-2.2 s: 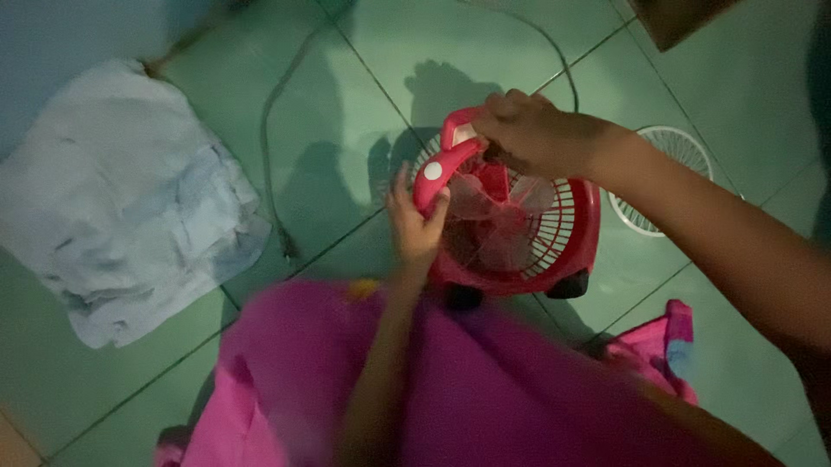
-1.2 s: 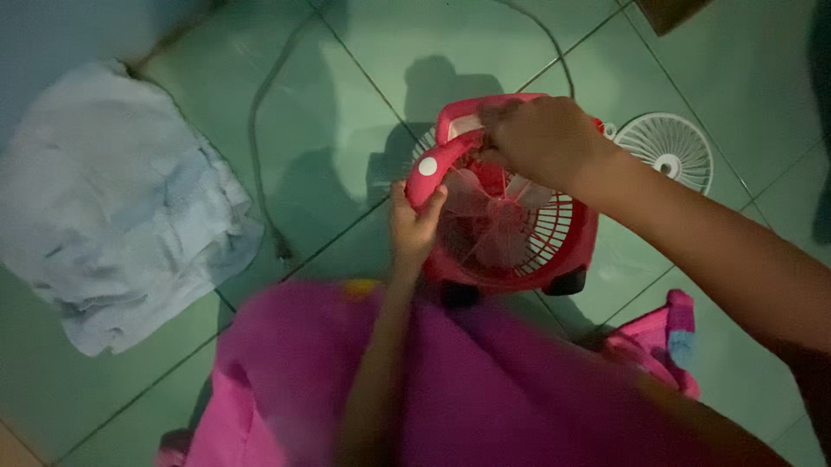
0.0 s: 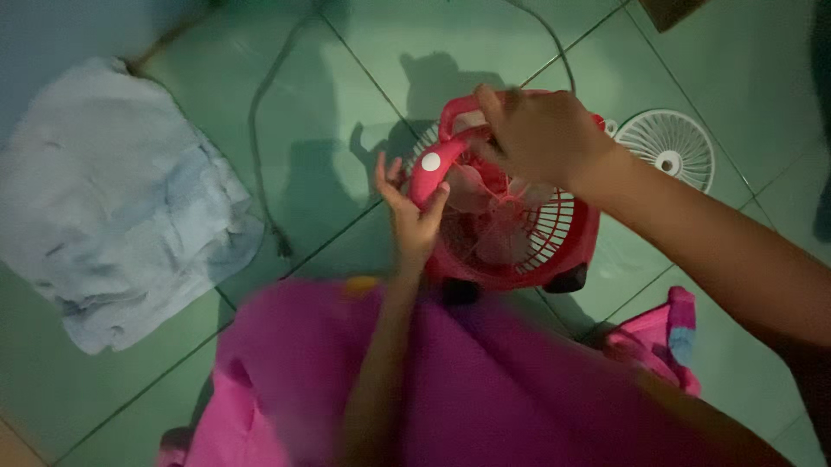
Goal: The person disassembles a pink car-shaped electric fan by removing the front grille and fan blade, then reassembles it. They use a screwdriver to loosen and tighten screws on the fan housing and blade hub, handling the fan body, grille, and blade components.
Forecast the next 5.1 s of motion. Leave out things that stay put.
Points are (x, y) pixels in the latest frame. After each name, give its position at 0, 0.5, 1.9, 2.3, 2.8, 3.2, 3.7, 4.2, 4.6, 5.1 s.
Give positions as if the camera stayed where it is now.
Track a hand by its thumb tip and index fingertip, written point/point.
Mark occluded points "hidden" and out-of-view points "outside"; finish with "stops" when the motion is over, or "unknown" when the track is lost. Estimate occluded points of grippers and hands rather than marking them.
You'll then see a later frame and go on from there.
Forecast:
left hand: (442, 187)/(384, 159) (442, 183)/(417, 158) stops
right hand: (478, 146)/(494, 103) (490, 170)/(477, 145) (511, 156)/(479, 127) (488, 152)/(483, 121) (506, 156)/(479, 150) (496, 146)/(493, 142) (497, 175)/(477, 158) (458, 143)/(474, 109) (476, 153)/(481, 115) (480, 157)/(487, 103)

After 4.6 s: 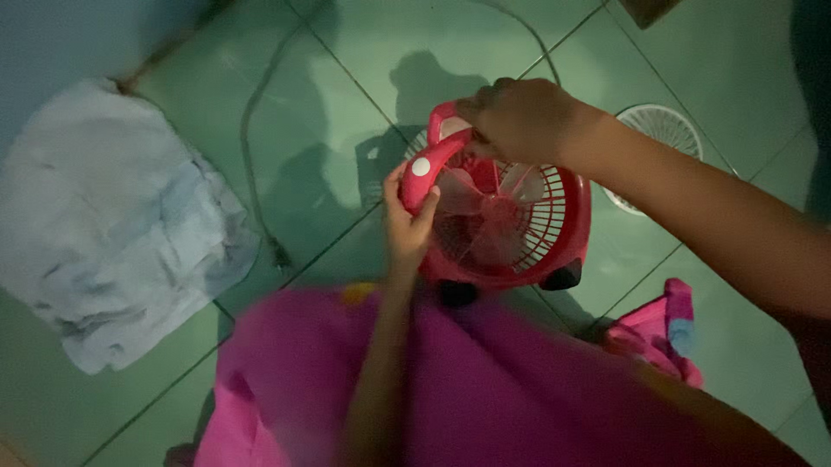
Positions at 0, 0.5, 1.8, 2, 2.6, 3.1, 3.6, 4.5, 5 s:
left hand: (434, 190)/(408, 163) (435, 188)/(409, 164) (437, 188)/(410, 163) (439, 188)/(411, 162) (438, 188)/(382, 163) (441, 188)/(410, 165) stops
right hand: (467, 155)/(470, 118) (471, 159)/(476, 105) (457, 157)/(467, 110) (465, 162)/(471, 106) (459, 149)/(493, 121) (458, 150)/(482, 105) (459, 153)/(471, 110) (453, 165)/(461, 124) (477, 171)/(471, 133)

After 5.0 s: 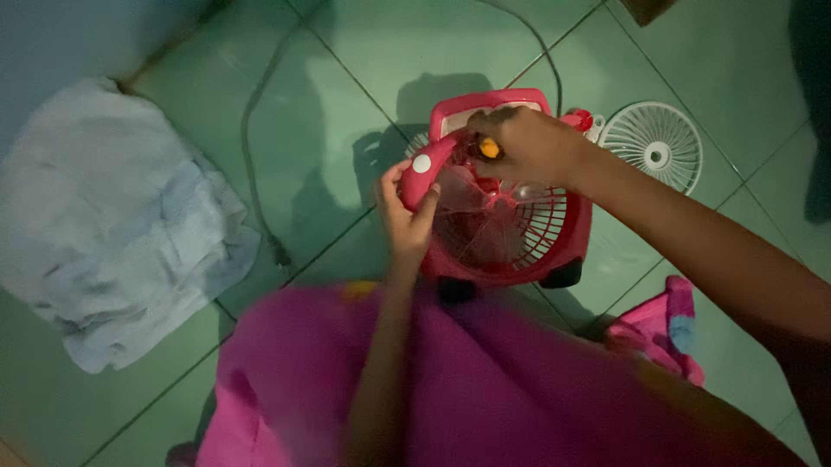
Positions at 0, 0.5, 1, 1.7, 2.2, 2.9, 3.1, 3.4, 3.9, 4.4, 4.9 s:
black and orange screwdriver: (484, 149) (494, 143) (491, 138) (505, 137) (496, 141) (486, 140) (492, 138) (491, 146) (529, 130) (631, 114) (599, 79)
left hand: (435, 186)/(408, 164) (435, 185)/(407, 163) (436, 186)/(407, 165) (435, 185)/(405, 164) (438, 186)/(405, 165) (436, 186)/(408, 165) (438, 185)/(401, 162) (439, 187)/(403, 162) (442, 182)/(413, 161) (408, 131)/(401, 134) (432, 132)/(431, 131)
right hand: (476, 169)/(470, 132) (482, 168)/(485, 138) (478, 165)/(481, 125) (490, 159)/(500, 127) (482, 167)/(481, 124) (472, 160)/(481, 131) (474, 159)/(486, 128) (474, 170)/(481, 130) (508, 145)/(524, 121) (667, 102)/(660, 113) (623, 93)/(621, 83)

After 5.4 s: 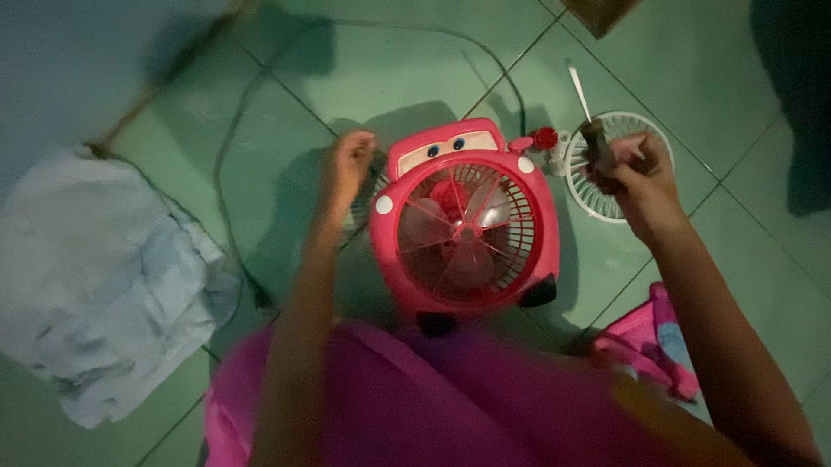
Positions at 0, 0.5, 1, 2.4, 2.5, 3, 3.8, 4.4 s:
black and orange screwdriver: (595, 136) (565, 191) (528, 248) (542, 241) (547, 241) (535, 258) (533, 272) (592, 234)
small metal screw: hidden hidden hidden (488, 196) (492, 196) (476, 202) (473, 220) hidden
left hand: (375, 143)/(372, 134) (441, 160)/(452, 146) (467, 192)/(466, 174) (480, 197)/(459, 155) (485, 194)/(470, 153) (472, 201)/(455, 166) (470, 215)/(459, 182) (451, 202)/(452, 192)
right hand: (604, 161)/(615, 151) (567, 207)/(570, 195) (510, 265)/(511, 252) (536, 263)/(531, 249) (541, 261)/(535, 248) (521, 284)/(533, 296) (520, 299)/(525, 304) (583, 249)/(590, 235)

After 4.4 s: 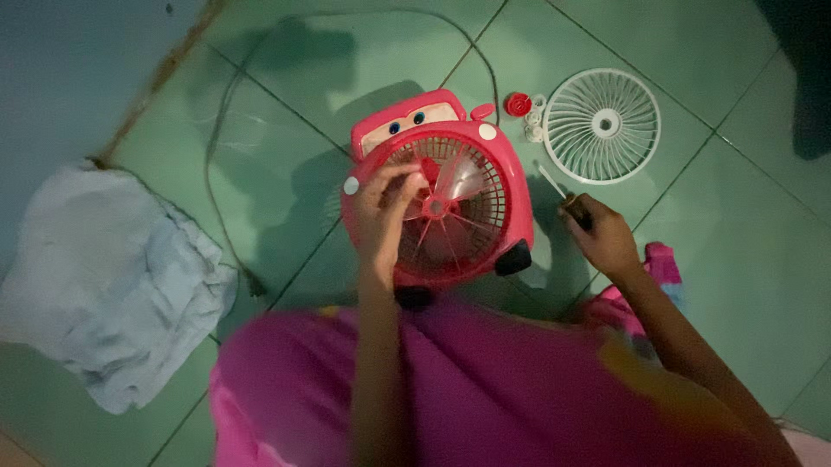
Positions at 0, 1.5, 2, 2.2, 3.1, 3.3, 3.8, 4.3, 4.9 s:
black and orange screwdriver: (569, 201) (581, 216) stops
small metal screw: hidden (510, 202) (516, 207) (567, 191) (545, 101) hidden hidden hidden hidden
left hand: (415, 180)/(416, 170) (502, 204)/(501, 192) (509, 209)/(503, 196) (473, 202)/(466, 191) (379, 184)/(368, 176) (377, 183)/(367, 175) (366, 180)/(361, 173) (369, 179)/(363, 174) (366, 185)/(345, 168)
right hand: (562, 218)/(569, 203) (522, 196)/(512, 200) (530, 207)/(524, 201) (564, 166)/(562, 167) (551, 111)/(556, 100) (548, 112)/(547, 103) (541, 107)/(541, 96) (542, 107)/(541, 96) (571, 111)/(575, 105)

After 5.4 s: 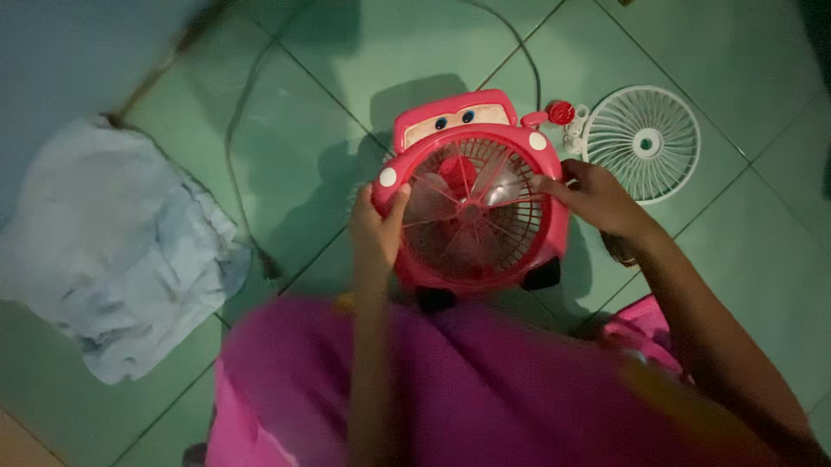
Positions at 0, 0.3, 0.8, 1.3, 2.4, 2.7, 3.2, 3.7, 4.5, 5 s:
pink car-shaped electric fan: (470, 198) (467, 199) (468, 182) (464, 188) (468, 192) (464, 191) (464, 191) (462, 187) (455, 183) (456, 182)
black and orange screwdriver: (617, 246) hidden hidden hidden (584, 221) (513, 219) (475, 214) (467, 210) (458, 214) (441, 204)
left hand: (406, 188)/(385, 189) (398, 189)/(379, 175) (411, 191)/(367, 174) (402, 188)/(362, 168) (405, 188)/(368, 168) (402, 186)/(367, 169) (403, 183)/(365, 167) (400, 186)/(371, 165) (395, 178)/(356, 165) (401, 180)/(368, 163)
right hand: (538, 182)/(551, 185) (530, 179)/(551, 187) (533, 167)/(540, 155) (570, 165)/(568, 162) (596, 242)/(605, 218) (504, 225)/(528, 199) (451, 226)/(477, 198) (445, 226)/(468, 196) (445, 241)/(455, 202) (421, 223)/(466, 215)

